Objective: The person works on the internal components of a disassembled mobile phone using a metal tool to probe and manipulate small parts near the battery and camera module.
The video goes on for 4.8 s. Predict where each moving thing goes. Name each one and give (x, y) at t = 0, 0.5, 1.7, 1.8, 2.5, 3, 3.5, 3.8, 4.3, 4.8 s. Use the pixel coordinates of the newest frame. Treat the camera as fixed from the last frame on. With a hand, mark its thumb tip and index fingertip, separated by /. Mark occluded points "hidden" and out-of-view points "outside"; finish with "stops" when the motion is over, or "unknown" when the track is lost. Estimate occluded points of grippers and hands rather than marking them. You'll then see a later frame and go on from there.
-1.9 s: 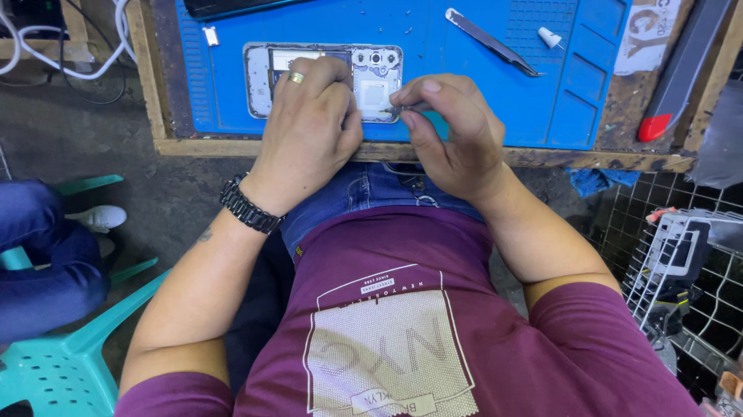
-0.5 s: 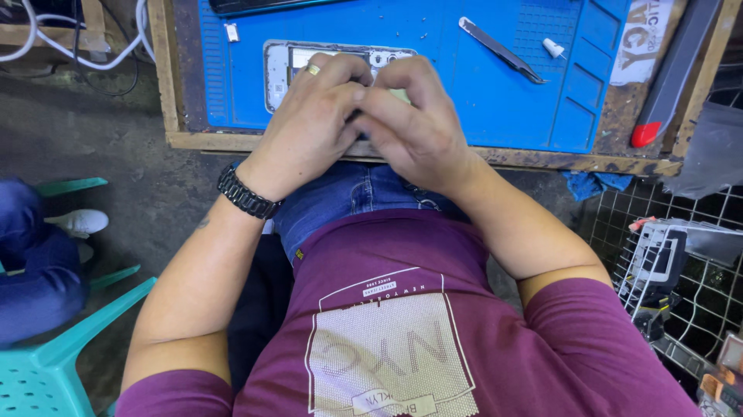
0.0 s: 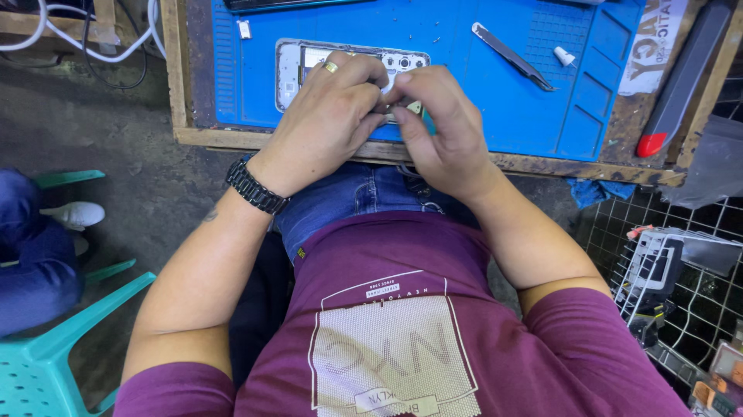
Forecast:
metal precision screwdriver: (401, 104) (493, 97) hidden hidden (421, 119) (400, 127) (413, 126) (415, 126) (419, 119) (420, 130)
left hand: (386, 120)/(377, 111) (386, 83)/(376, 85) (417, 135)/(419, 121) (421, 133)/(417, 120) (415, 137)/(414, 120) (421, 135)/(411, 120) (427, 136)/(413, 119) (411, 133)/(417, 121) (418, 131)/(408, 125) (416, 131)/(406, 130)
right hand: (396, 107)/(405, 74) (475, 104)/(539, 68) (415, 125)/(410, 112) (418, 127)/(411, 115) (410, 133)/(408, 124) (401, 145)/(404, 130) (414, 135)/(410, 128) (409, 134)/(412, 122) (428, 126)/(426, 109) (423, 143)/(423, 125)

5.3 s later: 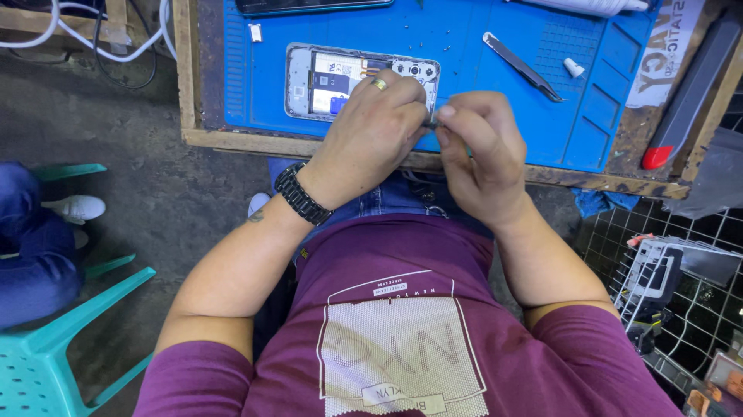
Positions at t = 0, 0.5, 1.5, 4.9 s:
metal precision screwdriver: (434, 120) (520, 103) hidden (534, 112)
left hand: (425, 130)/(423, 126) (434, 128)/(424, 123) (273, 41)/(252, 11) unknown
right hand: (441, 128)/(442, 110) (514, 108)/(572, 80) (498, 98)/(491, 67) outside

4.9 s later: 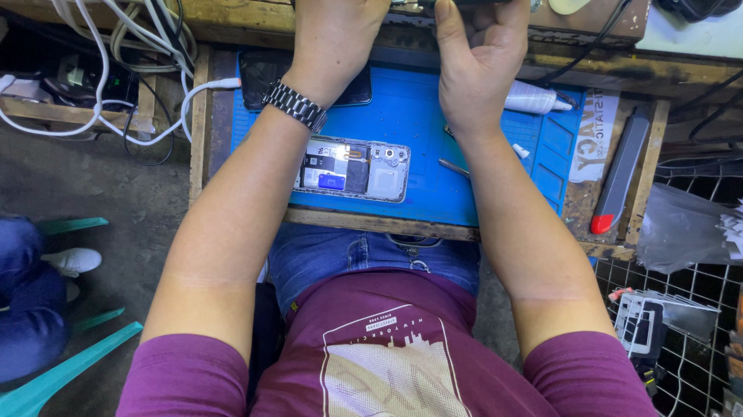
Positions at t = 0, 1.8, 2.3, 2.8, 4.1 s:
black test probe with cable: (478, 2) (476, 3) (474, 1) outside outside

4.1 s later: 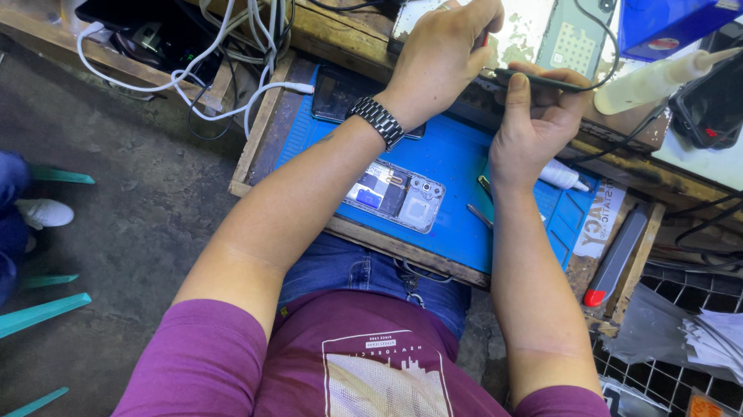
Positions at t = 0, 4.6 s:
left hand: (488, 43)/(488, 28) (486, 61)/(491, 44)

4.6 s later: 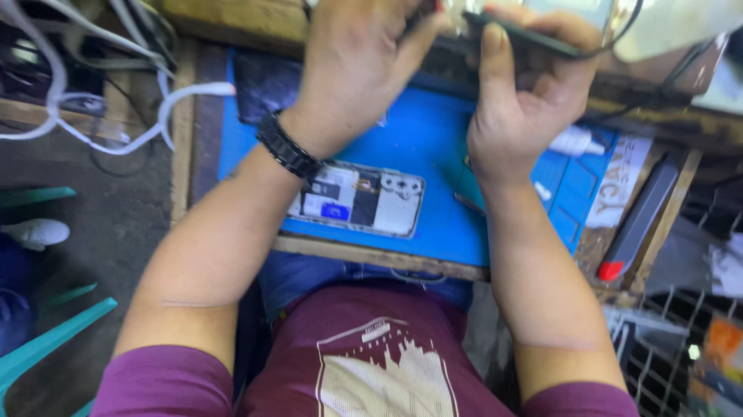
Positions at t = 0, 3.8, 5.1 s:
metal precision screwdriver: (471, 205) (471, 205) (435, 176)
left hand: (435, 19)/outside (301, 188)/(296, 157) (307, 192)/(301, 133)
right hand: (493, 39)/(531, 35) (442, 137)/(451, 126) (425, 175)/(449, 158)

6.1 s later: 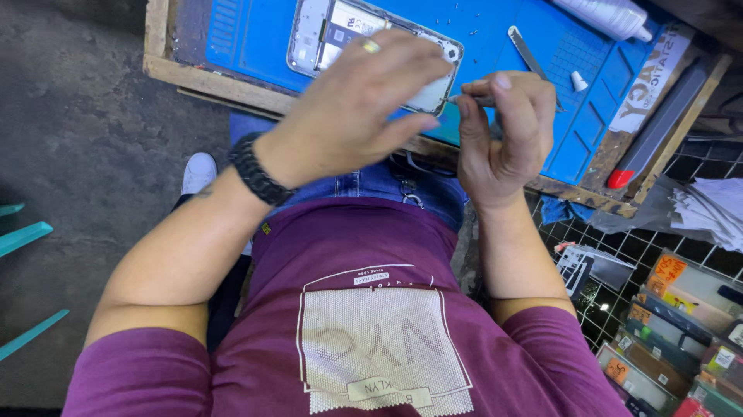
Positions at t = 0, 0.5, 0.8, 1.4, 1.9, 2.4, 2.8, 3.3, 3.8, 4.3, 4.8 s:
metal precision screwdriver: (483, 98) (453, 110) (455, 108) (458, 108) (463, 106) (461, 95) (460, 95) (463, 96) (546, 86) (511, 84) (478, 85)
left hand: (424, 124)/(440, 68) (447, 121)/(445, 105) (449, 119)/(454, 103) (447, 119)/(450, 98) (437, 112)/(430, 109) (433, 104)/(423, 108) (432, 106)/(425, 106) (435, 111)/(428, 104) (445, 104)/(431, 99) (445, 29)/(436, 34) (447, 107)/(456, 84)
right hand: (461, 94)/(491, 78) (458, 109)/(478, 98) (454, 109)/(473, 101) (455, 103)/(476, 93) (456, 106)/(481, 91) (450, 104)/(476, 77) (466, 95)/(483, 70) (455, 106)/(486, 73) (515, 89)/(613, 70) (482, 88)/(553, 53) (461, 89)/(495, 69)

